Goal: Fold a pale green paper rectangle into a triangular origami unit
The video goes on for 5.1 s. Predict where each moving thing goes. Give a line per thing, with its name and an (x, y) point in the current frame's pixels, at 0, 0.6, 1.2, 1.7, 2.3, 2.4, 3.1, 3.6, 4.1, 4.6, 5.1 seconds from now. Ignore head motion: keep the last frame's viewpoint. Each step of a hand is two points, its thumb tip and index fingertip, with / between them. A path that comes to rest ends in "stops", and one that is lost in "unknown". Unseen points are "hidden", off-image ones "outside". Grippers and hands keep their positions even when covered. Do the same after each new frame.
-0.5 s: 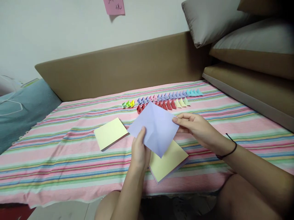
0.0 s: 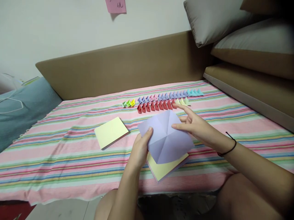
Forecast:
lavender square paper sheet: (166, 136) (161, 121) (159, 118) (156, 130) (159, 131) (162, 132) (161, 135) (163, 136) (162, 132) (159, 130) (163, 127)
left hand: (154, 128)/(159, 128) (142, 125)/(137, 118) (143, 128)/(139, 121) (155, 130)/(146, 118) (161, 134)/(162, 132) (160, 135)/(163, 133) (156, 132)/(157, 135) (153, 131)/(156, 132) (150, 131)/(153, 132) (150, 132)/(150, 124) (129, 126)/(132, 127)
right hand: (172, 124)/(172, 106) (176, 119)/(175, 110) (181, 118)/(179, 115) (175, 124)/(172, 124) (175, 125)/(171, 125) (169, 131)/(166, 129) (169, 128)/(169, 131) (172, 129)/(170, 125) (176, 125)/(175, 127) (174, 126)/(171, 130) (185, 117)/(183, 120)

